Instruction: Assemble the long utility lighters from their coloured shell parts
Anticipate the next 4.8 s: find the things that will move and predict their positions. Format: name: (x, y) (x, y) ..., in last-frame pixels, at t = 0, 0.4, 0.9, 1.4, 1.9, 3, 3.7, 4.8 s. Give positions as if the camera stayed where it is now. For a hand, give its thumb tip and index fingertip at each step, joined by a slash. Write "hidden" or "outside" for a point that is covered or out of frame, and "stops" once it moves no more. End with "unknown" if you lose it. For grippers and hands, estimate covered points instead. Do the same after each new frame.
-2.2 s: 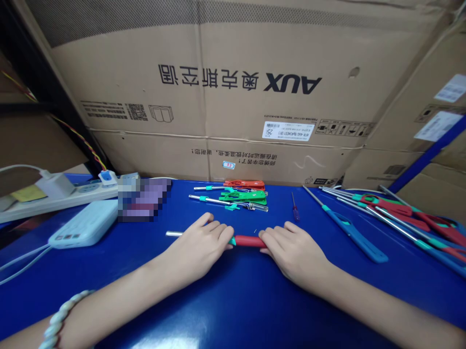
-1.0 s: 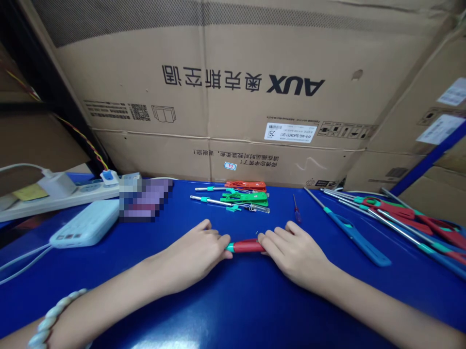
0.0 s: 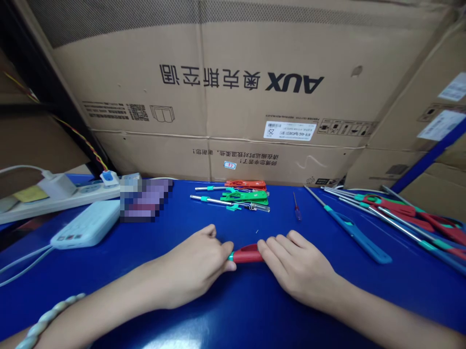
red long utility lighter: (241, 256) (243, 252) (238, 230) (244, 255) (237, 250) (237, 253) stops
tiny screw: (257, 232) (257, 232) (257, 232) (257, 232) hidden (261, 247) (262, 246) hidden
left hand: (235, 262)/(221, 271) (238, 251)/(227, 256) (230, 233)/(223, 237) (237, 259)/(252, 255) (228, 251)/(257, 248) (236, 261)/(259, 253) stops
right hand: (270, 254)/(259, 244) (271, 250)/(259, 242) (269, 235)/(271, 230) (254, 268)/(257, 246) (266, 235)/(255, 232) (258, 243)/(263, 253) (260, 246)/(259, 248) (280, 219)/(269, 220)

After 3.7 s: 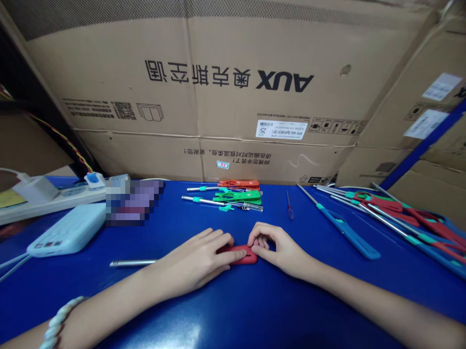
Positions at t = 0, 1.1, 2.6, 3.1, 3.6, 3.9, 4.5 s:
red long utility lighter: (229, 255) (229, 255) (230, 253) (238, 268) stops
small screwdriver with dark red handle: (290, 208) (290, 208) (275, 220) (283, 236) (279, 238) (286, 240) (279, 237)
left hand: (230, 262)/(251, 255) (228, 263)/(249, 255) (228, 262)/(249, 253) (235, 276)/(261, 267) stops
right hand: (251, 247)/(250, 249) (272, 219)/(261, 219) (278, 218)/(274, 218) (274, 242)/(270, 221) (278, 244)/(265, 223) (277, 246)/(269, 224) (281, 245)/(259, 220)

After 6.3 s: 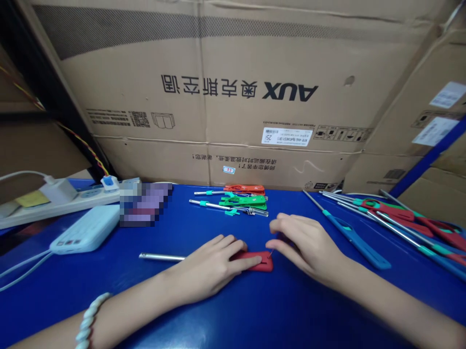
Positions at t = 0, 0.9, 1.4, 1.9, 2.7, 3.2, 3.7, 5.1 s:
red long utility lighter: (240, 259) (238, 255) (238, 255) (238, 253) (242, 255) (246, 242) (240, 256) (338, 233)
small screwdriver with dark red handle: (278, 240) (273, 231) (268, 232) (271, 228) (275, 228) hidden hidden hidden
left hand: (241, 269)/(263, 259) (237, 263)/(259, 254) (235, 265)/(261, 253) (235, 264)/(261, 254) (239, 261)/(246, 258) (232, 252)/(241, 246) (234, 255)/(236, 256) (234, 263)/(249, 258)
right hand: (268, 245)/(267, 236) (266, 232)/(256, 220) (264, 237)/(251, 218) (270, 229)/(257, 222) (264, 232)/(265, 233) (278, 215)/(266, 218) (246, 271)/(248, 261) (320, 221)/(319, 216)

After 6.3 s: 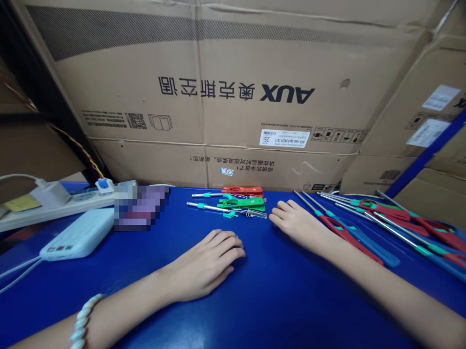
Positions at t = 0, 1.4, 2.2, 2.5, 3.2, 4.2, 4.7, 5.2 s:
green lighter shell, top half: (246, 202) (251, 204) (248, 235) (253, 228) (252, 222) (246, 221) stops
green lighter shell, bottom half: (237, 206) (247, 209) (253, 245) (253, 237) stops
clear fuel tank: (258, 214) (261, 219) (261, 252) (261, 252) (260, 251) (262, 244) (260, 230) (261, 240)
metal nozzle tube with teal collar: (211, 207) (211, 213) (207, 245) (201, 237) stops
teal plastic trigger: (231, 214) (232, 218) (231, 257) stops
left hand: (232, 266)/(247, 260) (232, 220)/(236, 208) (235, 248)/(238, 228) (241, 236)/(247, 224) (248, 219)/(251, 220) (250, 226)/(250, 234) (246, 226)/(247, 234) (252, 235)/(253, 239)
right hand: (278, 220)/(275, 224) (266, 224)/(262, 219) (267, 238)/(270, 244) (274, 218)/(276, 229) (267, 244)/(267, 247) (263, 247)/(266, 248) (265, 235)/(261, 230) (265, 238)/(262, 241)

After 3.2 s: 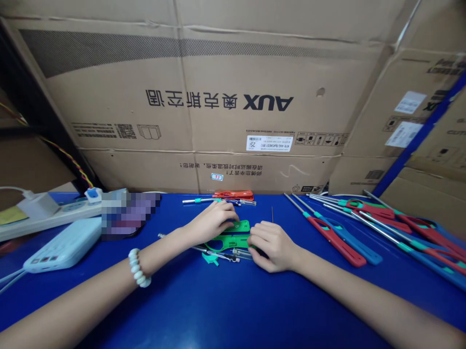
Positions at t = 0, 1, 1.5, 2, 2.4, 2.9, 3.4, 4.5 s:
green lighter shell, top half: (234, 226) (220, 225) stops
clear fuel tank: (245, 254) (247, 247) (245, 233) (246, 243) (245, 255) (245, 254) (240, 239) (240, 244)
left hand: (234, 223)/(238, 224) (233, 230)/(233, 237) (229, 230)/(230, 237) (235, 238)/(237, 242) (237, 244)/(237, 251) (235, 246)/(233, 258) (233, 235)/(231, 249) (231, 241)/(230, 253)
right hand: (250, 247)/(252, 250) (247, 250)/(250, 251) (248, 238)/(244, 234) (249, 241)/(245, 244) (244, 250)/(241, 255) (239, 250)/(240, 254) (240, 242)/(238, 243) (238, 243)/(241, 248)

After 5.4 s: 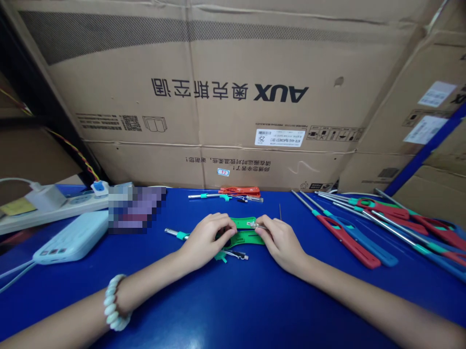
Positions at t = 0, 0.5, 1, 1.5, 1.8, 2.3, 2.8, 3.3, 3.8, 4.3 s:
clear fuel tank: (256, 225) (254, 237) (254, 244) (256, 238) (255, 235) stops
metal nozzle tube with teal collar: (188, 238) (204, 243) (178, 254) stops
left hand: (237, 229)/(236, 237) (198, 241)/(203, 242) (211, 252)/(207, 252) (239, 251)/(237, 252) (242, 258)/(238, 255) (241, 254)/(239, 258) (243, 264)/(239, 261) (241, 252)/(236, 260) (243, 259)/(240, 262) (242, 260)/(238, 265)
right hand: (257, 226)/(256, 232) (252, 239)/(252, 241) (254, 241)/(254, 247) (257, 239)/(252, 239) (257, 237)/(254, 235) stops

